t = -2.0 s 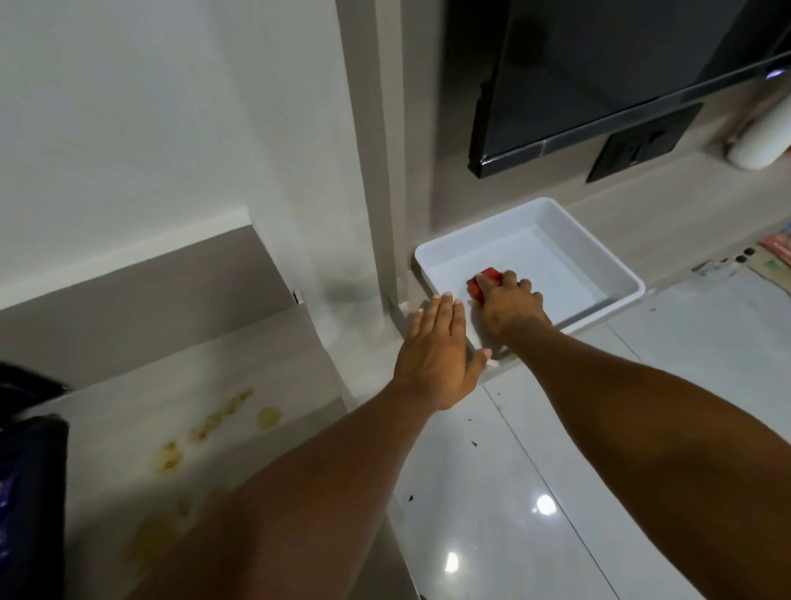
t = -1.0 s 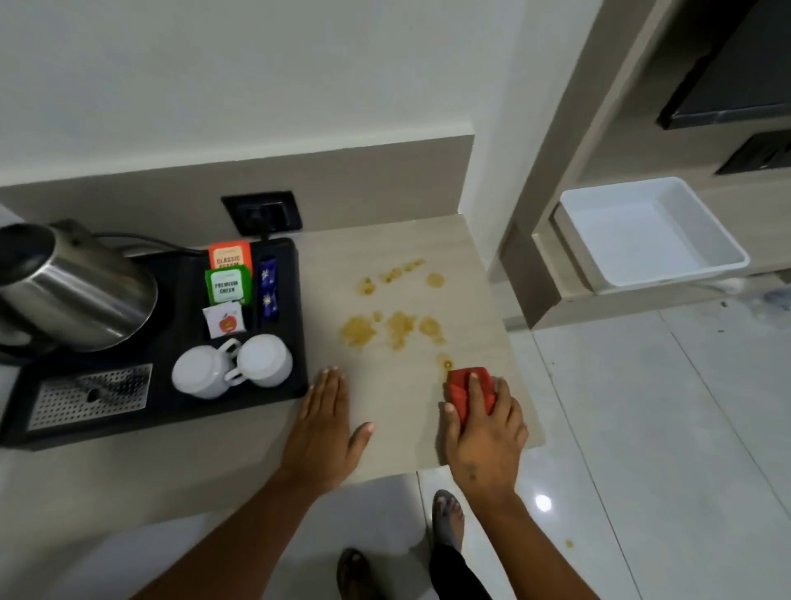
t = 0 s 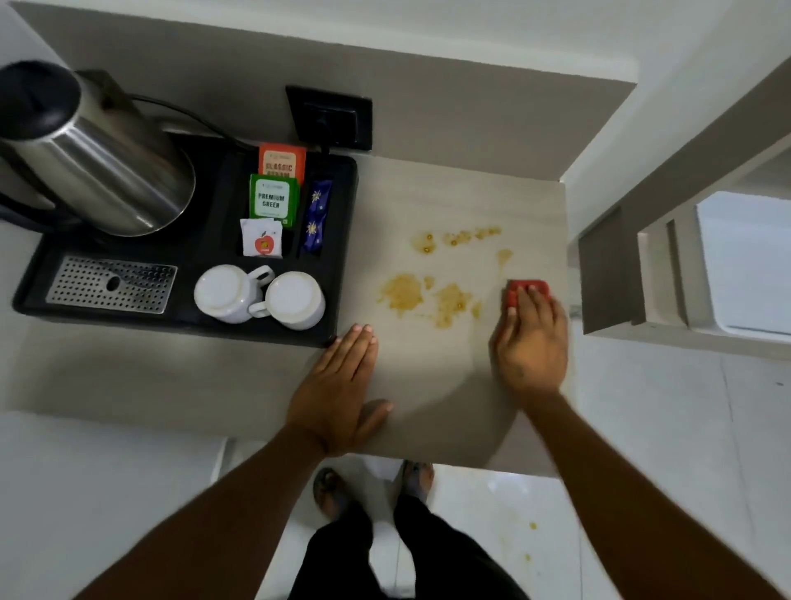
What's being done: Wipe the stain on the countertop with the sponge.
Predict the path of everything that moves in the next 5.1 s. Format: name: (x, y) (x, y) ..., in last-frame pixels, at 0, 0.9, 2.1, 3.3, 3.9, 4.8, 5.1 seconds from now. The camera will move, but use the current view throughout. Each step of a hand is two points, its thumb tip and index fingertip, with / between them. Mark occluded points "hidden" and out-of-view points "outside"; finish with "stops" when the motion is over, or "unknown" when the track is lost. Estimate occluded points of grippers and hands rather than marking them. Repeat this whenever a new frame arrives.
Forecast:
red sponge: (526, 297) (470, 234) (411, 248) (461, 315) (516, 342) (431, 363) (508, 295)
left hand: (390, 395)/(372, 334) (389, 398)/(371, 334) (390, 401)/(376, 335) (375, 412)/(350, 355) (378, 416)/(355, 351) stops
right hand: (516, 312)/(524, 292) (467, 241)/(465, 232) (413, 264)/(402, 257) (452, 333)/(447, 318) (498, 350)/(505, 335) (428, 395)/(416, 371) (499, 311)/(493, 294)

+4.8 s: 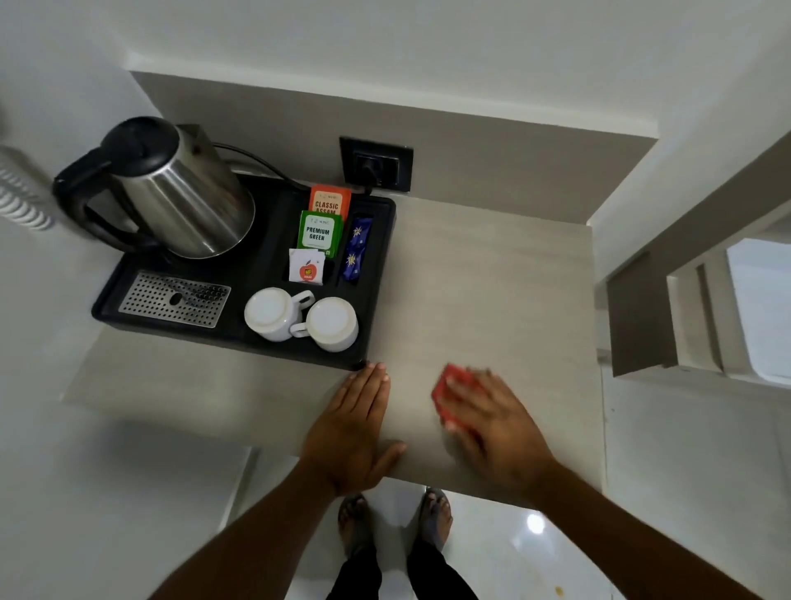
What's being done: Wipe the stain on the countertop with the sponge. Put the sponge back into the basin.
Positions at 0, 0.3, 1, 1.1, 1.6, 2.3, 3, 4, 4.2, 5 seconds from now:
red sponge: (456, 392) (534, 330) (501, 403) (478, 392) (533, 436) (559, 350) (529, 268) (550, 417) (621, 378) (770, 307)
left hand: (403, 438)/(384, 375) (403, 438)/(385, 374) (364, 470)/(354, 391) (364, 470)/(353, 391) (363, 461)/(360, 381) (390, 458)/(385, 384) (389, 451)/(386, 377) (436, 451)/(415, 376) (527, 432)/(502, 352) (763, 329)/(740, 279)
right hand: (453, 423)/(441, 399) (525, 345)/(518, 329) (484, 418)/(489, 397) (451, 401)/(462, 384) (511, 445)/(522, 427) (538, 354)/(553, 343) (521, 275)/(520, 269) (537, 431)/(538, 408) (607, 392)/(606, 369) (759, 311)/(755, 301)

